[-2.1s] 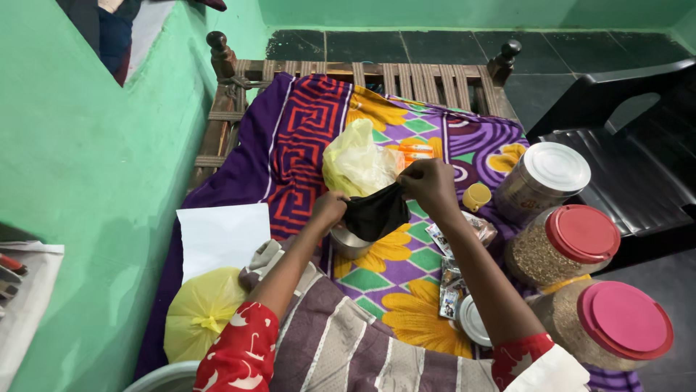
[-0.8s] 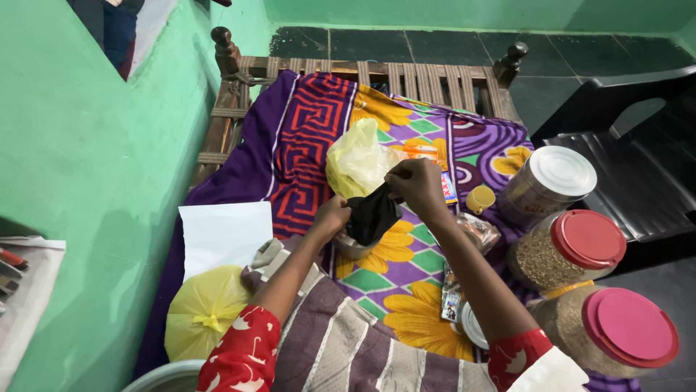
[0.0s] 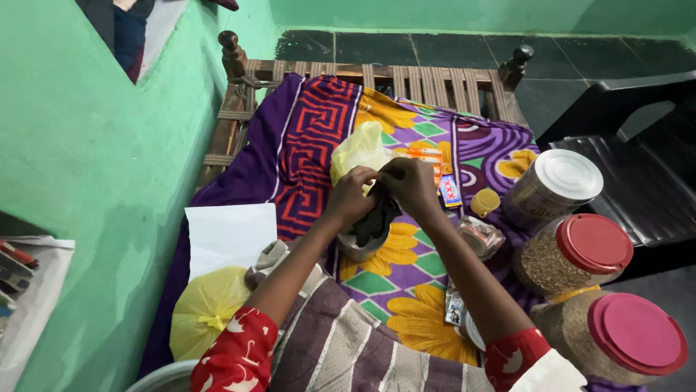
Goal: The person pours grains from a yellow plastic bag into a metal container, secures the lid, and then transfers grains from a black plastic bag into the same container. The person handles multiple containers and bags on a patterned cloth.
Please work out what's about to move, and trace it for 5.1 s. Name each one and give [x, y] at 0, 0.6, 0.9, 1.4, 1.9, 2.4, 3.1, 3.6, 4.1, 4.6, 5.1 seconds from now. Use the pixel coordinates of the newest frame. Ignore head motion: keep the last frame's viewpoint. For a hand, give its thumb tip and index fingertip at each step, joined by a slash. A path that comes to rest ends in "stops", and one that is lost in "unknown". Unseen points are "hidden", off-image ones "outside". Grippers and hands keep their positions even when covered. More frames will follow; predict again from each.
black plastic bag: [373, 216] [367, 209] [368, 211] [371, 212] [371, 207] [362, 203] [374, 212] [374, 212] [359, 201] [369, 211] [378, 208]
left hand: [376, 192]/[381, 176] [357, 184]/[362, 173] [349, 190]/[355, 182] [340, 187]/[341, 180] [345, 185]/[346, 167] [349, 185]/[347, 171] [364, 187]/[363, 176] [354, 184]/[351, 178] [360, 183]/[355, 180] [356, 186]/[349, 181] [354, 185]/[357, 176]
right hand: [379, 175]/[384, 173] [391, 203]/[391, 178] [391, 198]/[386, 189] [398, 192]/[392, 182] [393, 194]/[392, 178] [377, 213]/[377, 179] [391, 194]/[390, 178] [401, 193]/[399, 174] [381, 208]/[391, 166] [396, 193]/[396, 183] [405, 188]/[400, 182]

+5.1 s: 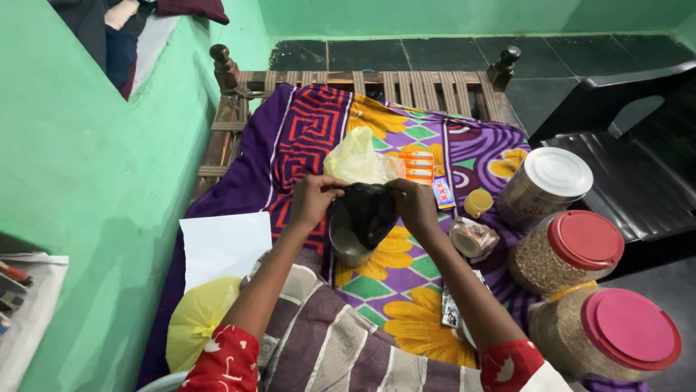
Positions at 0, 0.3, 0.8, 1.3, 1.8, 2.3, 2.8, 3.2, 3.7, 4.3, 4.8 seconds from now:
black plastic bag: [369, 212] [369, 216] [365, 216] [360, 218] [361, 222] [362, 219] [361, 217] [367, 214] [367, 215] [373, 200] [379, 131]
left hand: [343, 191]/[346, 182] [344, 194]/[338, 187] [342, 189]/[335, 182] [349, 192]/[345, 183] [341, 190]/[339, 185] [344, 190]/[342, 184] [341, 188]/[342, 184] [343, 194]/[342, 188] [348, 194]/[343, 188] [370, 218]/[355, 171] [363, 148]/[375, 122]
right hand: [394, 192]/[389, 186] [388, 201]/[386, 192] [389, 201]/[384, 193] [369, 203]/[377, 193] [388, 204]/[386, 197] [392, 204]/[389, 193] [391, 208]/[386, 198] [396, 205]/[390, 188] [392, 204]/[389, 189] [400, 204]/[392, 184] [445, 259]/[458, 231]

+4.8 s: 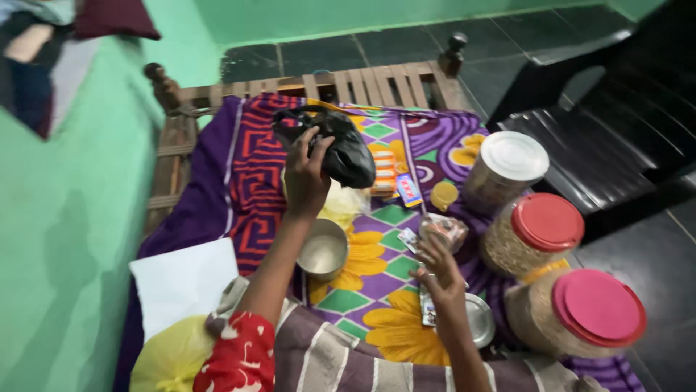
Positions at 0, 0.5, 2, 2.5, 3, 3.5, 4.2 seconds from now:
black plastic bag: [335, 144] [334, 181] stops
small steel container: [322, 249] [322, 249] [350, 263] [357, 268] [359, 260] [370, 268] [362, 270]
round steel lid: [473, 320] [462, 314] [354, 250] [360, 251] [362, 246] [375, 252] [363, 252]
left hand: [320, 165]/[328, 136] [354, 261]/[362, 235] [330, 245]/[333, 220] [342, 222]/[347, 221] [332, 218]/[355, 216] [344, 247]/[349, 231] [383, 276]/[350, 241]
right hand: [417, 269]/[428, 236] [436, 317]/[468, 281] [358, 288]/[334, 231] [347, 279]/[345, 227] [341, 268]/[354, 218] [345, 265]/[366, 219] [338, 268]/[347, 231]

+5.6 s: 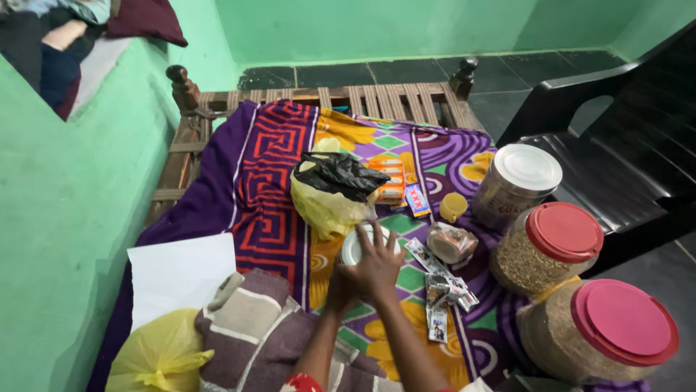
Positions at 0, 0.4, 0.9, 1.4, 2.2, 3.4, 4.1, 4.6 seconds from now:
left hand: [377, 279]/[363, 247] [378, 282]/[352, 251] [382, 282]/[345, 252] [376, 283]/[348, 260] [385, 286]/[345, 254] [383, 280]/[362, 245] [381, 282]/[354, 244] [375, 278]/[351, 246]
right hand: [339, 269]/[360, 225] [336, 288]/[351, 230] [355, 295]/[345, 244] [334, 274]/[359, 229] [362, 296]/[347, 250] [348, 281]/[361, 232] [344, 277]/[342, 243] [342, 273]/[348, 237]

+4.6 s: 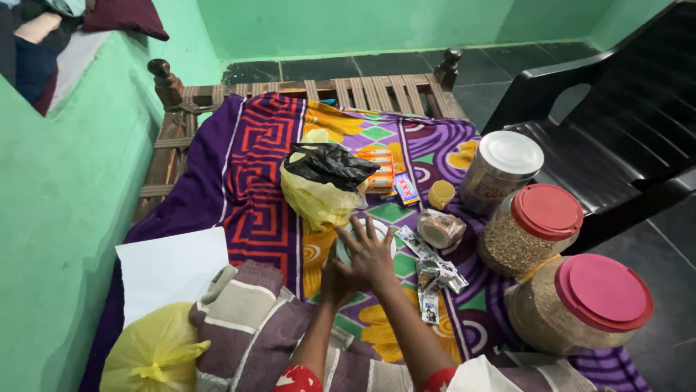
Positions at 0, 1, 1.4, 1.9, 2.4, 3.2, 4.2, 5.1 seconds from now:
small steel container: [362, 262] [367, 266] [365, 264] [370, 269] [370, 264] [368, 266] [380, 266] [371, 263]
round steel lid: [364, 244] [371, 247] [369, 247] [373, 251] [373, 246] [372, 247] [385, 250] [376, 246]
left hand: [367, 266]/[342, 236] [376, 276]/[345, 238] [382, 276]/[362, 238] [385, 279]/[362, 242] [380, 284]/[350, 244] [379, 281]/[354, 240] [381, 284]/[357, 221] [385, 278]/[358, 231]
right hand: [334, 262]/[339, 226] [347, 284]/[333, 237] [338, 273]/[336, 234] [335, 262]/[346, 226] [336, 266]/[346, 222] [336, 266]/[353, 220] [365, 244]/[373, 224] [349, 259]/[357, 227]

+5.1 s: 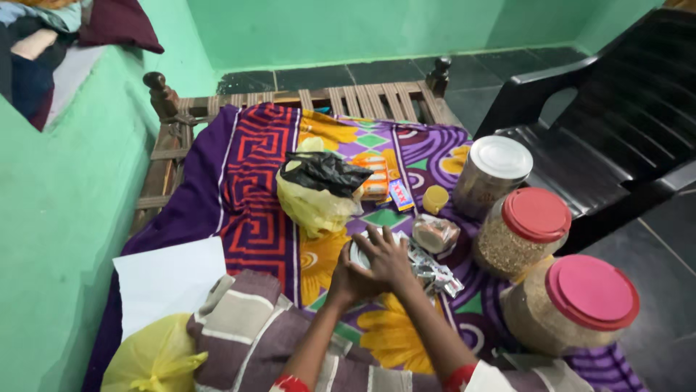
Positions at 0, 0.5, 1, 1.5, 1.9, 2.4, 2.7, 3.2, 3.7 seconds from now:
left hand: [386, 284]/[358, 238] [381, 277]/[351, 241] [383, 280]/[352, 240] [391, 284]/[377, 248] [387, 288]/[355, 250] [384, 275]/[361, 247] [390, 284]/[354, 251] [394, 281]/[361, 251] [387, 284]/[358, 260]
right hand: [350, 266]/[357, 234] [352, 245]/[377, 225] [348, 274]/[354, 231] [350, 268]/[367, 235] [351, 252]/[378, 229] [343, 273]/[362, 228] [359, 293]/[352, 245] [348, 272]/[354, 238] [351, 259]/[374, 233]

